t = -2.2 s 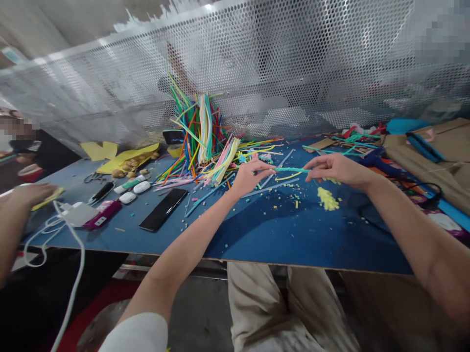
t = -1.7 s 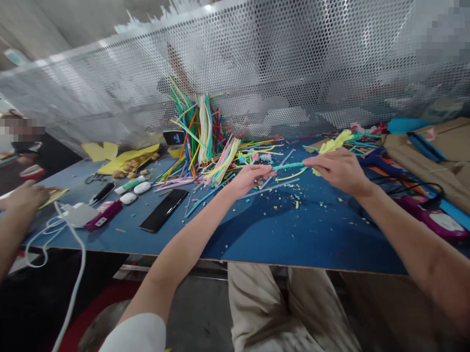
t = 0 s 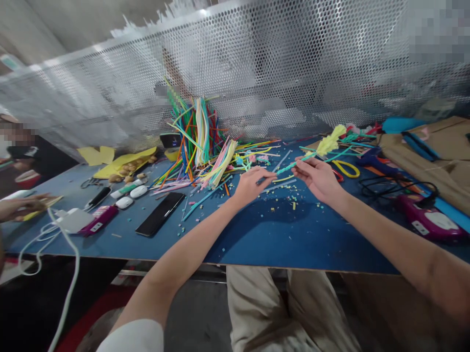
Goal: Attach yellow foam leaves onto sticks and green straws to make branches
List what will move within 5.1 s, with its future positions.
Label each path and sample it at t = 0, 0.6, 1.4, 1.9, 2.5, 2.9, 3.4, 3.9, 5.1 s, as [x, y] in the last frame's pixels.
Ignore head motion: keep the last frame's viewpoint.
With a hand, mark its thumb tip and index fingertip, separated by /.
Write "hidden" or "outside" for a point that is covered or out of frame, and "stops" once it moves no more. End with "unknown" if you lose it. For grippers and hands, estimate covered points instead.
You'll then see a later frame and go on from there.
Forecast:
branch with green stem and yellow leaves: [305, 159] [308, 158] [314, 156] [309, 158] [307, 156] [297, 153] [294, 154] [291, 152] [257, 160]
left hand: [276, 180]/[276, 178] [281, 187]/[281, 181] [278, 176]/[282, 178] [282, 187]/[284, 189] [285, 185]/[287, 188] [284, 185]/[291, 189] [287, 189]/[288, 193] [283, 183]/[286, 185] [259, 162]/[262, 163]
right hand: [297, 163]/[298, 163] [292, 170]/[294, 167] [296, 167]/[299, 165] [293, 174]/[288, 165] [294, 171]/[288, 171] [292, 171]/[285, 168] [289, 176]/[282, 169] [287, 178]/[282, 173] [303, 172]/[299, 169]

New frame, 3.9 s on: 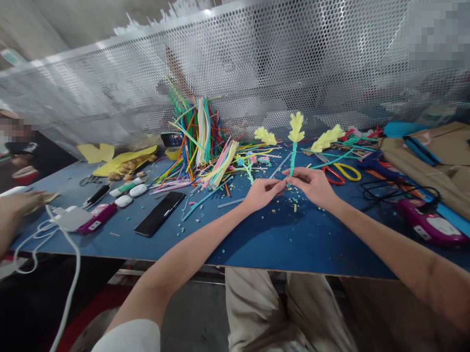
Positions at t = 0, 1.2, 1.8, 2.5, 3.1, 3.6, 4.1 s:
branch with green stem and yellow leaves: [294, 154] [259, 161] [268, 169] [269, 168] [268, 166] [277, 175] [284, 182]
long green pipe cleaner: [336, 159] [336, 159] [336, 159] [349, 124] [339, 153] [318, 163] [310, 167]
left hand: [285, 185]/[288, 187] [261, 163]/[264, 165] [271, 173]/[270, 174] [273, 176]/[272, 174] [271, 175]/[272, 175] [275, 181]/[276, 184] [279, 186]/[282, 189]
right hand: [289, 180]/[284, 175] [305, 174]/[300, 171] [310, 170]/[309, 172] [360, 133]/[353, 125] [345, 142]/[342, 138] [325, 159]/[325, 157] [318, 169]/[313, 168]

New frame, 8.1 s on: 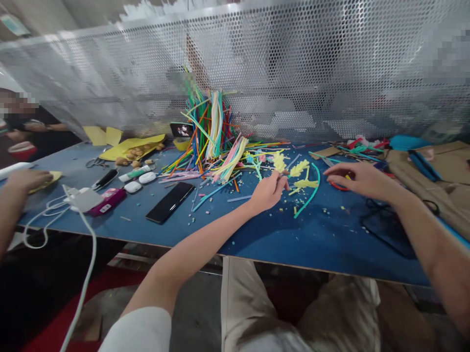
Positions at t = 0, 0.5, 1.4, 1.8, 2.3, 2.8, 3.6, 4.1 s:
branch with green stem and yellow leaves: [289, 175] [284, 176] [297, 190] [293, 191] [290, 192] [283, 184] [291, 189] [293, 192]
long green pipe cleaner: [317, 186] [326, 177] [313, 178] [334, 176] [333, 176] [306, 171] [365, 207] [365, 201]
left hand: [287, 179]/[288, 181] [282, 170]/[285, 168] [295, 188]/[292, 186] [296, 189]/[288, 185] [292, 187]/[288, 187] [286, 176]/[281, 180] [296, 182]/[290, 185] [296, 186]/[288, 185]

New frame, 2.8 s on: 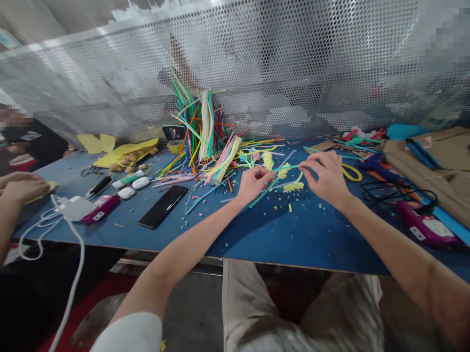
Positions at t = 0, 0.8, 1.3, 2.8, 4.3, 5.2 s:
branch with green stem and yellow leaves: [274, 182] [281, 187] [284, 190] [285, 190] [287, 195] [288, 190]
long green pipe cleaner: [295, 167] [355, 203] [355, 196] [326, 165] [335, 147] [338, 155]
left hand: [276, 174]/[272, 178] [286, 180]/[281, 183] [286, 184]/[280, 183] [278, 195]/[283, 176] [277, 192]/[276, 192] [280, 192]/[279, 192]
right hand: [300, 171]/[298, 170] [284, 179]/[284, 180] [286, 181]/[284, 182] [281, 188]/[284, 196] [283, 193]/[286, 195] [284, 190]/[286, 192]

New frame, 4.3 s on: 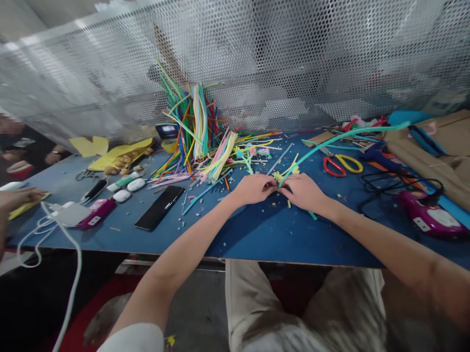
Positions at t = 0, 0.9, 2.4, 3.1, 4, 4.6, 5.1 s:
branch with green stem and yellow leaves: [285, 191] [286, 185] [283, 180] [290, 185] [296, 172] [295, 186] [295, 189]
long green pipe cleaner: [334, 138] [336, 147] [383, 170] [321, 160] [373, 181] [364, 148] [330, 141]
left hand: [274, 189]/[274, 188] [277, 188]/[276, 188] [278, 180]/[277, 185] [283, 181]/[273, 183] [284, 175]/[284, 180] [277, 180]/[281, 175] [279, 184]/[281, 181]
right hand: [281, 189]/[284, 191] [282, 186]/[284, 187] [286, 182]/[284, 183] [284, 178]/[283, 180] [291, 171]/[290, 172] [286, 179]/[284, 183] [286, 182]/[284, 185]

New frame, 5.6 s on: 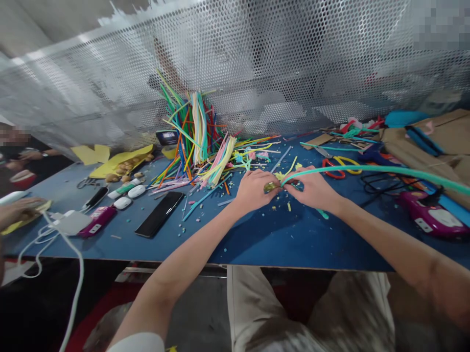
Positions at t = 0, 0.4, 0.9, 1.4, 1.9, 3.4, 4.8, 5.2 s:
branch with green stem and yellow leaves: [288, 188] [288, 187] [293, 188] [294, 187] [298, 191] [293, 178] [287, 178] [289, 177]
long green pipe cleaner: [371, 168] [364, 151] [342, 147] [344, 219] [312, 239] [294, 235] [264, 242] [259, 242]
left hand: [282, 189]/[279, 188] [283, 189]/[279, 190] [283, 191]/[282, 191] [281, 190]/[282, 191] [277, 187]/[281, 186] [277, 175]/[267, 163] [280, 171]/[279, 176] [284, 174]/[279, 179]
right hand: [286, 186]/[284, 188] [284, 187]/[282, 188] [285, 187]/[288, 190] [283, 191]/[285, 188] [286, 187]/[284, 187] [286, 176]/[295, 178] [284, 179]/[279, 171] [286, 175]/[283, 173]

